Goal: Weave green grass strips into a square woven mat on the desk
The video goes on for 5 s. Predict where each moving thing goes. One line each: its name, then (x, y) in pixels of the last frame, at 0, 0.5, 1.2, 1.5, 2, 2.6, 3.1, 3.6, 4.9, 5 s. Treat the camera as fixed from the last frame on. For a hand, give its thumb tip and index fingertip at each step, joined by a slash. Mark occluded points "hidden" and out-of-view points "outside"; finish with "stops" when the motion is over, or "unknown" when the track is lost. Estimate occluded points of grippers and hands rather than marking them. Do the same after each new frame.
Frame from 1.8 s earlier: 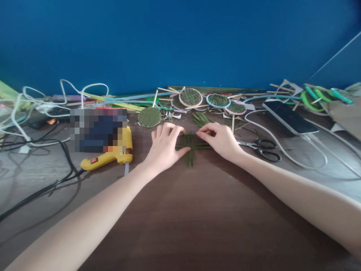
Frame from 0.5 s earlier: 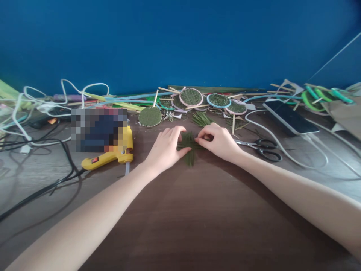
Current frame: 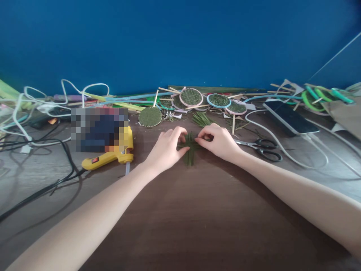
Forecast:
left hand: (186, 148)/(186, 138) (188, 145)/(184, 145) (181, 140)/(182, 145) (181, 140)/(182, 146) (181, 139)/(184, 145) (183, 137)/(183, 144) (183, 142)/(186, 145) (183, 147)/(186, 144) stops
right hand: (198, 140)/(200, 142) (194, 135)/(195, 140) (191, 140)/(187, 135) (192, 140)/(188, 135) (197, 140)/(188, 137) (192, 144)/(193, 145) (192, 144)/(193, 147) (193, 134)/(193, 135) (201, 139)/(194, 143) (202, 139)/(195, 139)

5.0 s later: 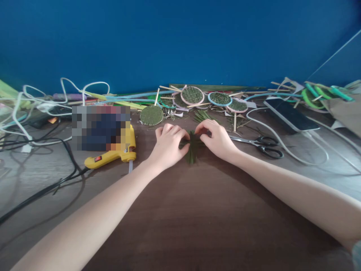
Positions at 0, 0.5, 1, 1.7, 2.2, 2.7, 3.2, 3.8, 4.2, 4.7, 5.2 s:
right hand: (204, 137)/(197, 137) (199, 137)/(198, 136) (202, 137)/(200, 136) (196, 137)/(193, 136) (198, 139)/(189, 135) (198, 134)/(195, 128) (194, 137)/(194, 133) (196, 137)/(194, 131) (196, 136)/(195, 133) (195, 136)/(197, 133) (195, 137)/(193, 133)

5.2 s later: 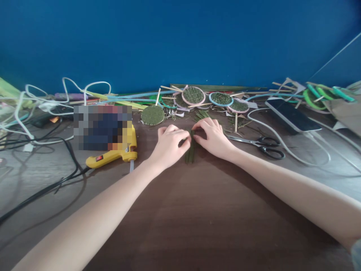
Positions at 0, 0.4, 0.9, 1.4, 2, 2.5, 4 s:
left hand: (188, 140)/(188, 145) (189, 140)/(189, 144) (189, 139)/(190, 143) (189, 139)/(189, 144) (188, 143)/(190, 144) (188, 145)/(190, 142) (186, 141)/(183, 137)
right hand: (196, 137)/(194, 133) (199, 137)/(196, 133) (199, 137)/(195, 134) (195, 137)/(197, 136) (192, 144)/(193, 147) (194, 138)/(194, 140) (195, 140)/(194, 137)

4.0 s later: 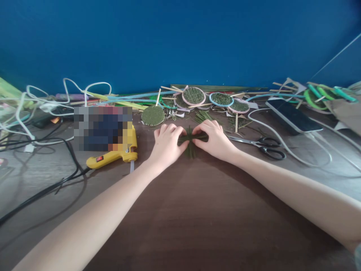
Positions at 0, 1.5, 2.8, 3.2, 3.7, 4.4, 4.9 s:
left hand: (187, 142)/(184, 137) (177, 139)/(183, 136) (178, 141)/(184, 136) (175, 140)/(188, 138) (183, 145)/(193, 144) (186, 146)/(193, 147) (186, 139)/(184, 136)
right hand: (195, 140)/(194, 137) (197, 138)/(192, 139) (192, 141)/(187, 139) (207, 130)/(199, 129) (220, 125)/(213, 118) (213, 125)/(210, 122) (211, 123)/(216, 123)

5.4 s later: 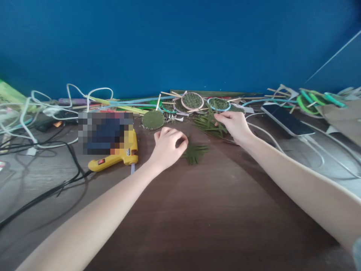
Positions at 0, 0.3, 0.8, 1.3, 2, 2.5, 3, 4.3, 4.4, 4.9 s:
green grass strip: (211, 114) (218, 122) (217, 113) (215, 115) (189, 135) (190, 131) (190, 132) (191, 134) stops
left hand: (186, 141)/(186, 145) (188, 147)/(186, 143) (187, 147)/(186, 143) (178, 134)/(182, 136) (177, 132)/(178, 138) (187, 145)/(182, 134) (187, 145)/(182, 135) (185, 145)/(181, 135) (185, 145)/(182, 136) (185, 145)/(184, 137)
right hand: (215, 116)/(215, 122) (218, 112)/(214, 115) (215, 112)/(215, 117) (221, 108)/(215, 115) (194, 136)/(195, 141) (197, 130)/(199, 135) (197, 130)/(199, 135) (198, 131)/(199, 134) (199, 130)/(200, 132) (196, 134)/(195, 135)

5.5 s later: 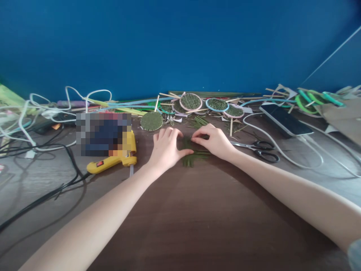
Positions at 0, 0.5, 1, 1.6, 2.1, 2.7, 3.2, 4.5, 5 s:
left hand: (191, 152)/(180, 139) (192, 153)/(180, 145) (194, 155)/(180, 147) (187, 140)/(181, 145) (183, 135)/(184, 148) (190, 147)/(184, 149) (185, 147)/(183, 150) (183, 144)/(184, 149) (183, 143)/(183, 147)
right hand: (192, 140)/(192, 141) (191, 143)/(192, 144) (191, 145)/(192, 147) (191, 145)/(193, 147) (191, 145)/(193, 147) (194, 141)/(188, 139) (191, 145)/(186, 139) (194, 144)/(187, 135) (196, 147)/(188, 141)

